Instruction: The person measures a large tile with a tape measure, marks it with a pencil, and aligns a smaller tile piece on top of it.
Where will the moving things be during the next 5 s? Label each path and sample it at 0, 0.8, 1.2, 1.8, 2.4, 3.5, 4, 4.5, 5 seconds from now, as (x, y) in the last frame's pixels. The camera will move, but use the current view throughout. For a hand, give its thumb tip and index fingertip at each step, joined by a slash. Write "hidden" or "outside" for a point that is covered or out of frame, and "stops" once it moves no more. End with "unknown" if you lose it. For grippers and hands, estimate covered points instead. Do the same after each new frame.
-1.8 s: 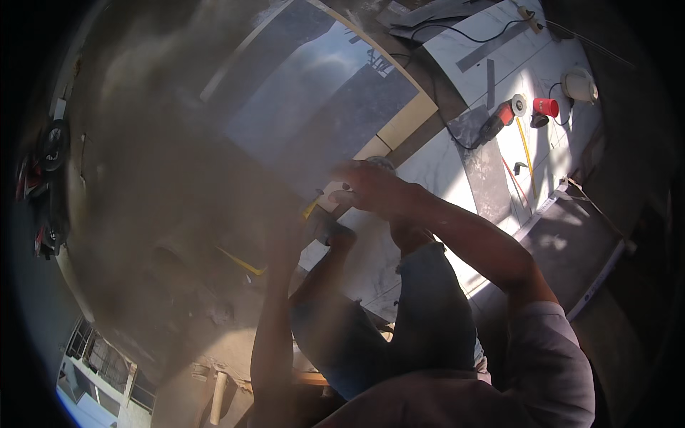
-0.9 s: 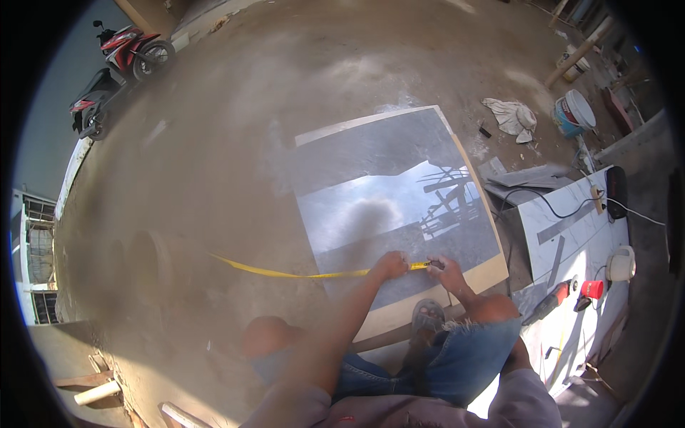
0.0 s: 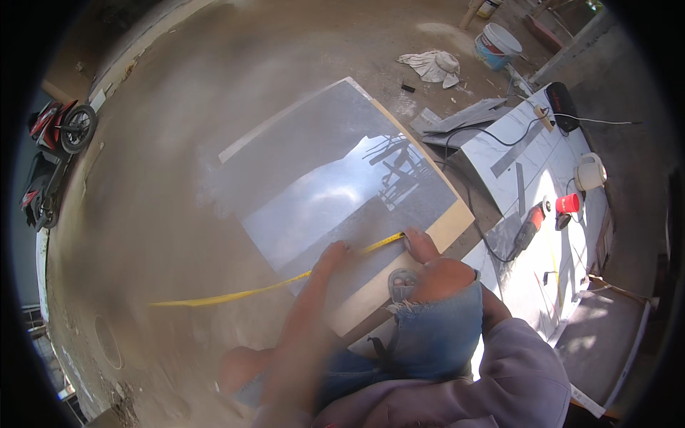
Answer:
yellow measuring tape: (284, 284) (369, 232) (352, 235) (343, 238) (340, 252) (331, 237) (330, 282) (358, 351) (394, 337)
large glossy gray tile: (334, 187) (334, 187) (334, 187) (334, 187) (322, 187) (312, 197) (320, 209) stops
small pencil: hidden hidden hidden hidden hidden (445, 217) (396, 180) (380, 207) (394, 217)
left hand: (355, 253)/(348, 254) (349, 244)/(348, 232) (324, 248)/(318, 241) (319, 245)/(313, 242) (288, 262)/(260, 257) (263, 245)/(266, 237) (288, 340)/(284, 334) (387, 252)/(391, 255) (415, 259)/(417, 260)
right hand: (406, 240)/(405, 233) (458, 208)/(457, 198) (453, 203)/(452, 194) (455, 203)/(452, 195) (450, 224)/(448, 217) (448, 217)/(442, 211) (398, 183)/(393, 179) (385, 212)/(379, 208) (420, 230)/(416, 226)

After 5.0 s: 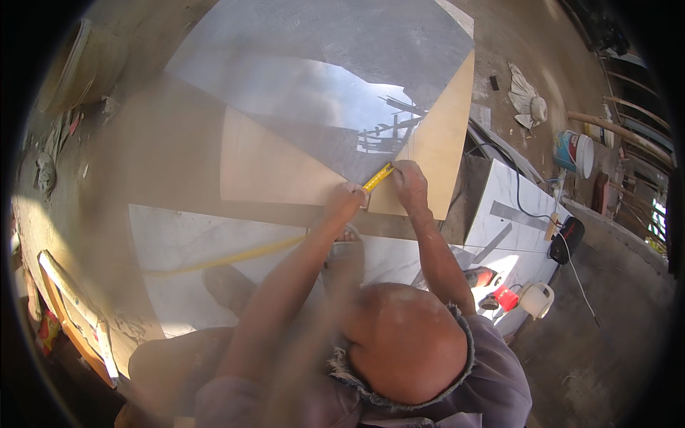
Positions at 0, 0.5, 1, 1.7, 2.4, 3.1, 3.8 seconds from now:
yellow measuring tape: (273, 248) (256, 259) (276, 254) (285, 255) stops
small pencil: (390, 132) (390, 154) (389, 174) (389, 177) (388, 177) (390, 178) hidden
right hand: (395, 171)/(396, 164) (391, 168)/(391, 161) (385, 176)/(388, 169) stops

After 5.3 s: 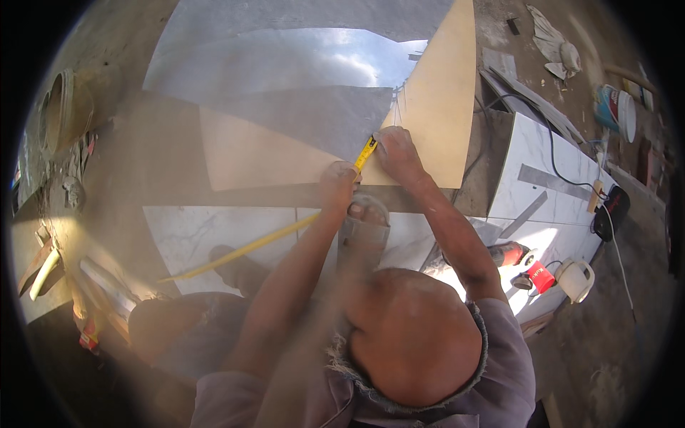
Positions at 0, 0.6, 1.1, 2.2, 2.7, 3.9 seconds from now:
yellow measuring tape: (278, 234) (280, 233) (281, 234) (279, 233) (302, 111) (115, 88)
large glossy gray tile: (310, 41) (310, 41) (310, 41) (310, 41) (310, 41) (298, 20)
left hand: (354, 169)/(356, 169) (355, 170)/(356, 170) (353, 170)/(355, 169) (355, 168)/(358, 169) (293, 129)/(293, 128) (110, 99)/(108, 108)
right hand: (380, 146)/(378, 139) (380, 147)/(377, 138) (377, 144)/(376, 136) (380, 144)/(376, 137) (401, 98)/(397, 90) (326, 152)/(314, 134)

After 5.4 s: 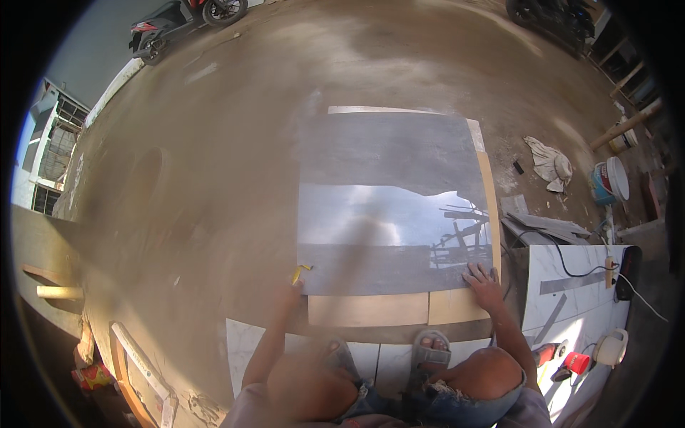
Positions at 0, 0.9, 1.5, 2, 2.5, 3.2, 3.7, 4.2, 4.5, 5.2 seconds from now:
yellow measuring tape: (299, 272) (238, 343) (277, 272) (312, 215) (254, 257) (252, 198) (250, 202) (246, 232) (291, 154) (287, 157)
large glossy gray tile: (392, 199) (394, 207) (397, 203) (398, 203) (410, 205) (407, 204) (413, 211) (411, 219) (403, 228) (406, 236)
left hand: (304, 280)/(292, 288) (308, 287)/(296, 282) (304, 223)/(293, 221) (313, 236)/(300, 234) (308, 166)/(305, 160) (310, 141)/(307, 136) (301, 156)/(301, 153) (295, 168)/(294, 165) (289, 163)/(285, 161) (296, 162)/(294, 159)
right hand: (475, 287)/(466, 274) (478, 280)/(489, 269) (470, 285)/(487, 279) (487, 256)/(500, 249) (440, 288)/(462, 267) (434, 298)/(458, 270) (450, 301)/(471, 272) (459, 305)/(477, 274) (460, 296)/(477, 269) (463, 289)/(473, 277)

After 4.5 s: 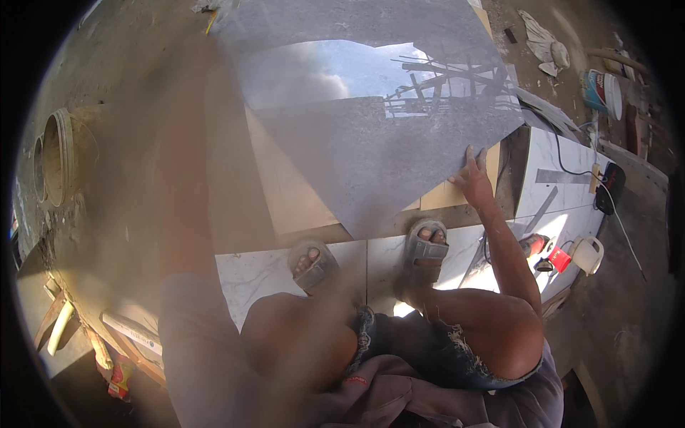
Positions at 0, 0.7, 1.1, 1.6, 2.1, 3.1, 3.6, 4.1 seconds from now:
yellow measuring tape: (210, 24) (205, 28) (217, 34) (170, 103) (177, 106) (154, 165) (164, 88) (164, 91)
large glossy gray tile: (372, 88) (376, 98) (374, 94) (385, 94) (373, 73) stops
small pencil: hidden hidden hidden hidden (382, 145) (313, 19) outside outside
left hand: (209, 34)/(203, 34) (219, 30)/(215, 28) (224, 35)/(202, 30) (171, 119)/(158, 109) (172, 124)/(159, 112) (245, 68)/(246, 72) (220, 34)/(219, 36) (209, 42)/(208, 44)
right hand: (452, 177)/(472, 147) (456, 170)/(467, 156) (438, 181)/(458, 154) (361, 227)/(345, 217) (374, 147)/(369, 143) (296, 22)/(297, 26) outside outside

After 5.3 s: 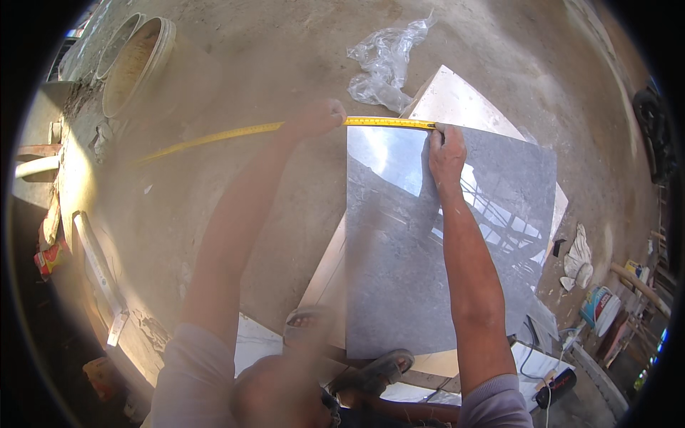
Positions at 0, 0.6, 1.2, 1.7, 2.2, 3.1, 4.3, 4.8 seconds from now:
yellow measuring tape: (268, 127) (272, 126) (267, 132) (273, 128) (270, 127) (271, 128) (260, 146) (289, 224)
left hand: (341, 118)/(338, 118) (340, 118)/(335, 118) (339, 118)/(333, 118) (338, 118)/(333, 117) (336, 118)/(332, 118) (337, 118)/(333, 118) (337, 108)/(335, 107) (249, 254)/(249, 250)

